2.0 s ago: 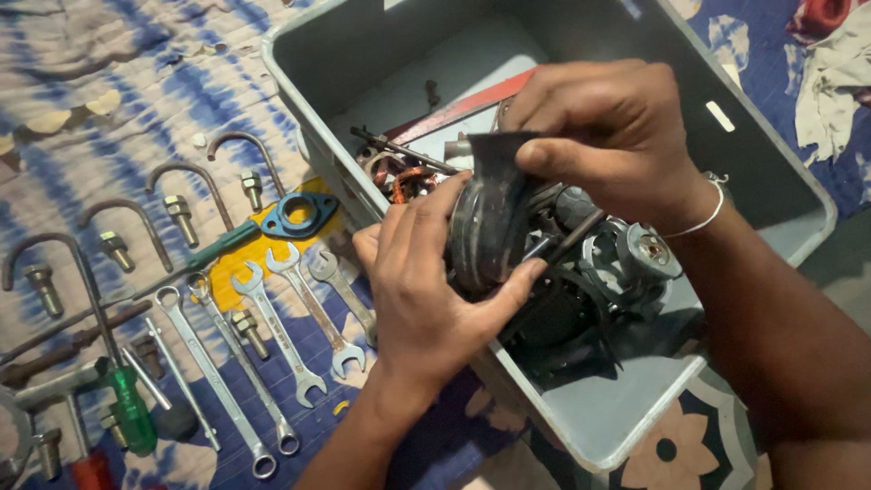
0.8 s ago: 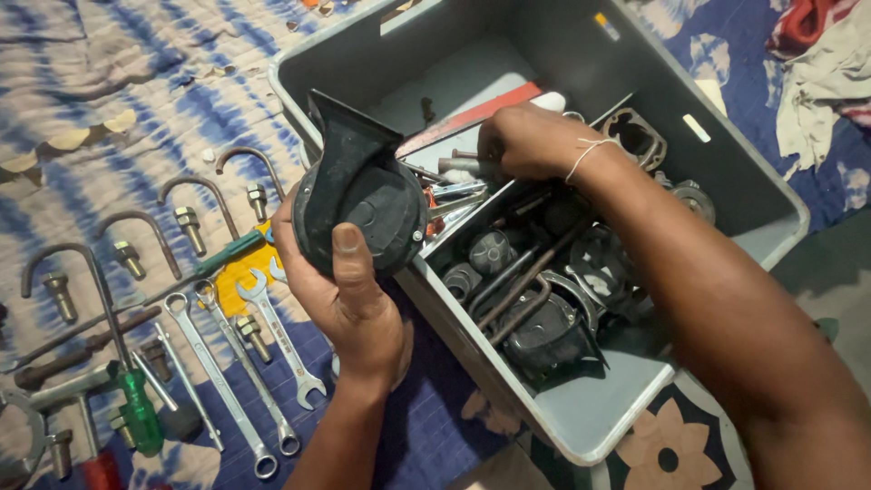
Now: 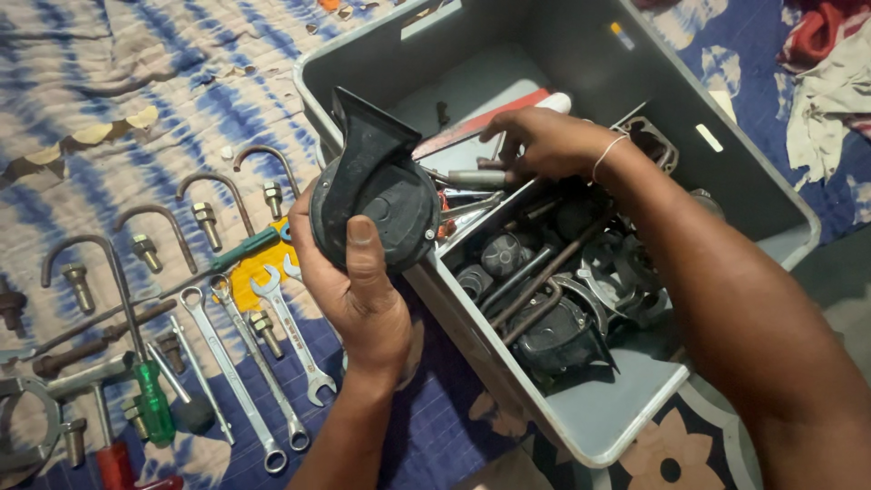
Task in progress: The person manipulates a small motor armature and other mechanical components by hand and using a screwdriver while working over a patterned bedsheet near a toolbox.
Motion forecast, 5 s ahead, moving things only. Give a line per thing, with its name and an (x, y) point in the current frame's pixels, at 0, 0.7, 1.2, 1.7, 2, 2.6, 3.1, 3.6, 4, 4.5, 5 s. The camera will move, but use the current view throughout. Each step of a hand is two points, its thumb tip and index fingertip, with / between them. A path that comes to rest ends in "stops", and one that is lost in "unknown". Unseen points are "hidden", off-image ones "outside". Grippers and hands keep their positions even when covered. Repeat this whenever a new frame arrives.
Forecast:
black snail horn: (376, 195) (375, 192) (368, 193) (351, 193) (352, 194) (349, 196) (337, 192) (341, 190) (339, 190) (373, 183) (363, 185)
orange copper wire coil: (444, 215) (444, 215) (444, 215) (444, 215) (444, 215) (468, 216) (507, 126) (516, 116) (506, 117) (514, 110) (526, 43)
small open-ended wrench: hidden hidden hidden hidden hidden hidden (501, 164) (506, 164) (503, 162) (504, 154) (489, 181)
left hand: (357, 225)/(347, 177) (353, 222)/(341, 174) (339, 219)/(334, 173) (320, 213)/(312, 170) (322, 217)/(309, 171) (316, 213)/(301, 168) (301, 213)/(283, 166) (306, 208)/(296, 166) (307, 215)/(303, 169) (357, 229)/(338, 162) (339, 218)/(330, 165)
right hand: (512, 179)/(488, 147) (566, 69)/(566, 59) (560, 110)/(554, 102) (510, 159)/(477, 153) (437, 243)/(407, 188) (480, 207)/(430, 201) (504, 125)/(495, 117) (529, 91)/(521, 83) (522, 96)/(511, 91) (540, 75)/(523, 69) (542, 61)/(541, 30)

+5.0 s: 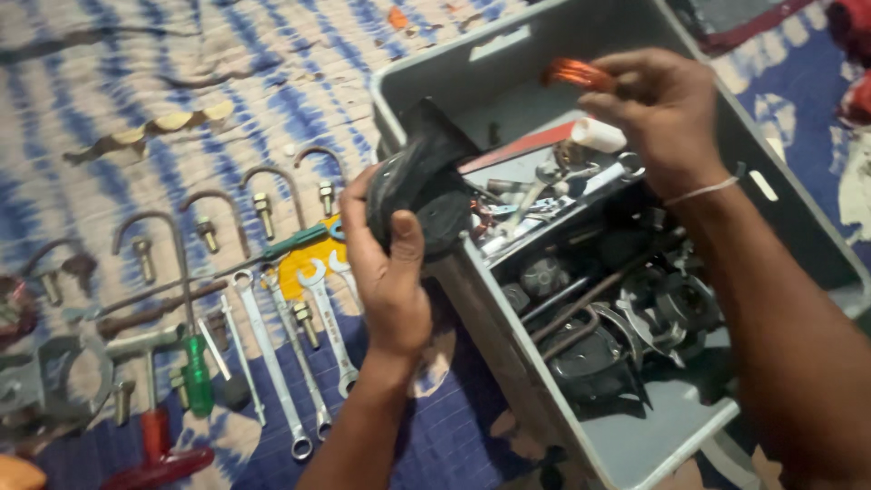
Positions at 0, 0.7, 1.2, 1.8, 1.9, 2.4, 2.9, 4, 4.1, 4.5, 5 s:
black snail horn: (422, 188) (124, 311) (186, 266) (165, 215) (156, 203) (202, 149) (180, 162) stops
orange copper wire coil: (580, 76) (443, 185) (295, 268) (320, 318) (322, 319) (347, 327) (355, 325) stops
small open-ended wrench: (531, 199) (531, 199) (531, 199) (531, 199) (531, 199) (531, 199) (531, 199) hidden hidden hidden (249, 216)
left hand: (403, 214)/(392, 168) (97, 321)/(55, 291) (185, 293)/(141, 259) (144, 219)/(132, 194) (133, 197)/(120, 170) (170, 118)/(183, 122) (176, 148)/(160, 125) (278, 313)/(273, 299) (149, 359)/(142, 345) outside (106, 230)/(171, 225)
right hand: (588, 94)/(590, 66) (489, 196)/(497, 171) (339, 270)/(348, 266) (341, 320)/(333, 312) (320, 333)/(342, 310) (355, 316)/(350, 313) (309, 274)/(290, 257) (550, 198)/(534, 196) (551, 197)/(548, 197) (619, 103)/(615, 115) (285, 208)/(287, 214)

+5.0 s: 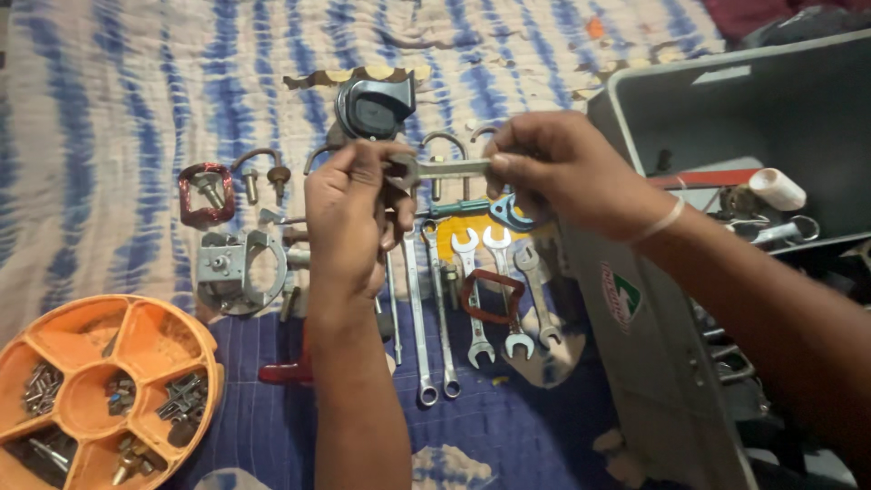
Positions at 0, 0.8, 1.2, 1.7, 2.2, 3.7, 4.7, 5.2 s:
small open-ended wrench: (450, 169) (433, 181) (432, 193) (465, 191) stops
left hand: (367, 147)/(403, 158) (393, 196)/(389, 190) (391, 206)/(391, 200) (405, 185)/(402, 169) (438, 168)/(437, 156) (439, 159)/(444, 152) (432, 161)/(434, 152) (426, 159)/(430, 153)
right hand: (494, 169)/(489, 176) (479, 161)/(462, 142) (474, 178)/(457, 153) (535, 98)/(514, 58) (847, 251)/(822, 249) (700, 284)/(728, 302) (791, 266)/(791, 258) (833, 292)/(841, 291)

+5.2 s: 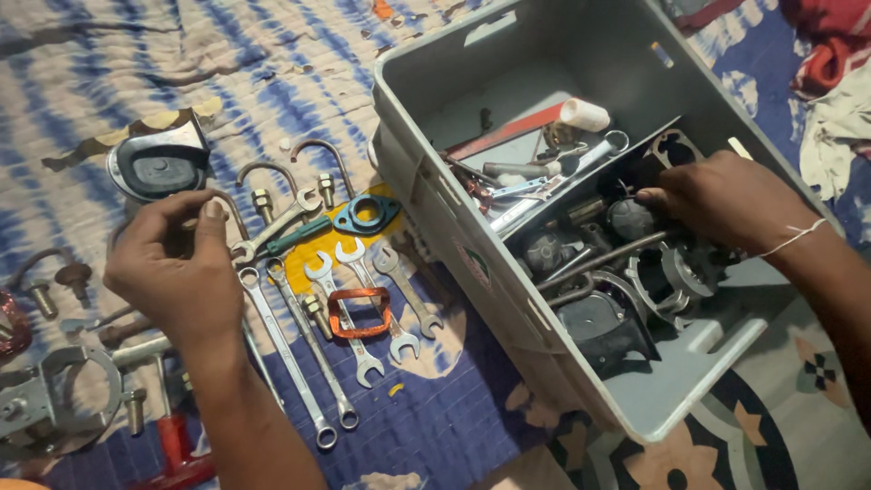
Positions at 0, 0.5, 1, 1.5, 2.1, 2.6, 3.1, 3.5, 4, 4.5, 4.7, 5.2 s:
motor armature with black fan: hidden hidden hidden hidden (609, 207) (677, 141) (513, 141) (290, 250) (275, 217) (250, 200) (243, 206) (261, 199)
left hand: (213, 208)/(212, 202) (212, 209)/(210, 200) (212, 211)/(205, 198) (212, 201)/(207, 195) (214, 201)/(209, 194) (224, 201)/(231, 189) (242, 217)/(259, 207) (217, 237)/(279, 188) (224, 230)/(232, 197) (195, 220)/(219, 157) (185, 254)/(223, 165) (256, 234)/(252, 188)
right hand: (653, 200)/(661, 196) (645, 218)/(672, 178) (639, 201)/(619, 188) (604, 211)/(594, 198) (623, 204)/(599, 181) (650, 182)/(650, 150) (547, 142)/(495, 146) (304, 229)/(284, 222) (330, 150)/(305, 184) (332, 219)/(356, 254) (332, 218)/(350, 257) (343, 215)/(355, 246)

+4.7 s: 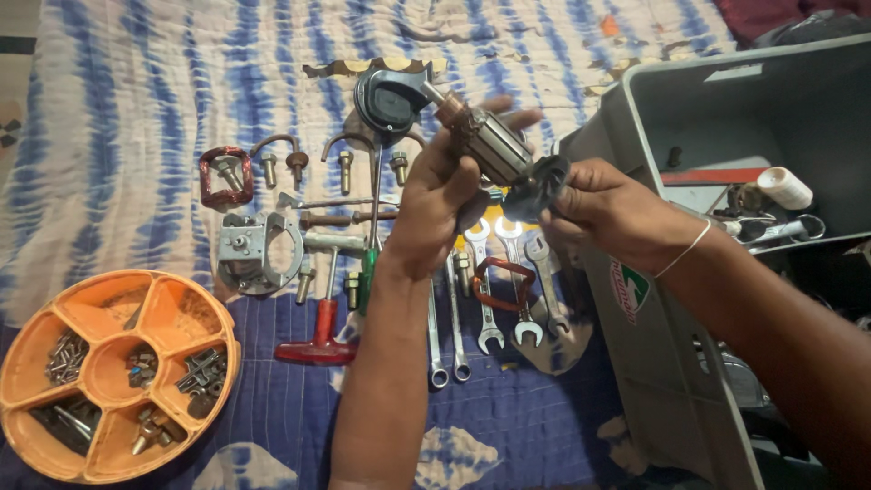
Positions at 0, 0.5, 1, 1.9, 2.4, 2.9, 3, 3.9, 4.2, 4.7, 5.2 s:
motor armature with black fan: (497, 146) (497, 147) (477, 145) (454, 134) (376, 133) (299, 157) (299, 149) (340, 120) (300, 134) (291, 178) (286, 197)
left hand: (470, 165)/(502, 106) (510, 171)/(502, 134) (460, 136)/(498, 131) (415, 140)/(460, 108) (340, 122)/(380, 118) (288, 142)/(297, 138) (300, 137)/(287, 123) (362, 112)/(343, 99) (315, 123)/(306, 88) (319, 210)/(284, 151) (315, 222)/(263, 156)
right hand: (549, 185)/(549, 224) (544, 187)/(543, 218) (544, 175)/(532, 211) (519, 216)/(505, 198) (530, 192)/(525, 190) (492, 171)/(489, 168) (468, 152)/(459, 147) (465, 137)/(463, 136) (463, 114)/(464, 113) (495, 93)/(487, 83) (494, 63)/(483, 56)

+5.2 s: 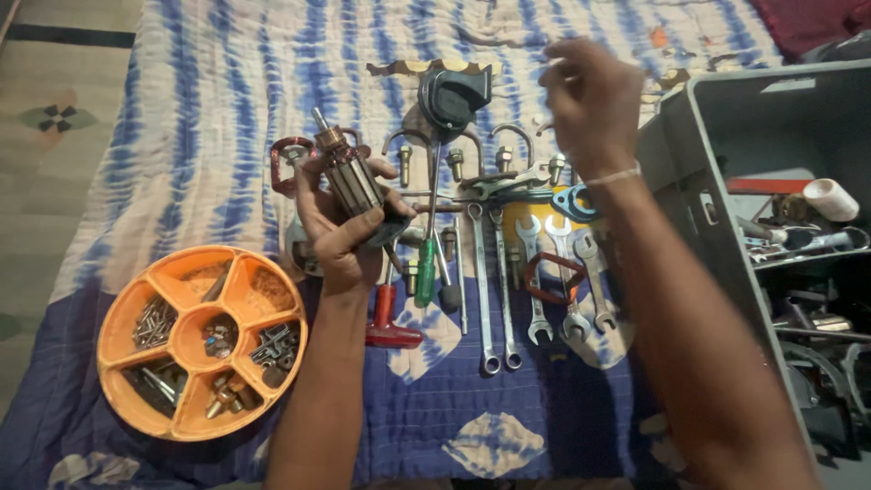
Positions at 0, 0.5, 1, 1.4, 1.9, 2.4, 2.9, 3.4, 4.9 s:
motor armature with black fan: (354, 185) (338, 188) (345, 186) (332, 183) (328, 181) (372, 198) (388, 200) (395, 208) (406, 223)
green-handled screwdriver: (429, 238) (429, 238) (429, 240) (428, 240) (436, 223) (617, 169) (578, 197) (572, 224) (560, 207)
left hand: (380, 209)/(335, 147) (340, 206)/(318, 155) (336, 201)/(329, 154) (325, 198)/(318, 151) (317, 197)/(312, 150) (371, 208)/(360, 167) (387, 214)/(374, 165) (401, 219)/(385, 173) (404, 237)/(401, 184)
right hand: (552, 67)/(542, 61) (437, 260)/(418, 255) (423, 304)/(409, 293) (414, 305)/(409, 297) (434, 290)/(425, 261) (706, 176)/(671, 172) (662, 193)/(575, 211) (570, 213)/(542, 218) (533, 191)/(535, 204)

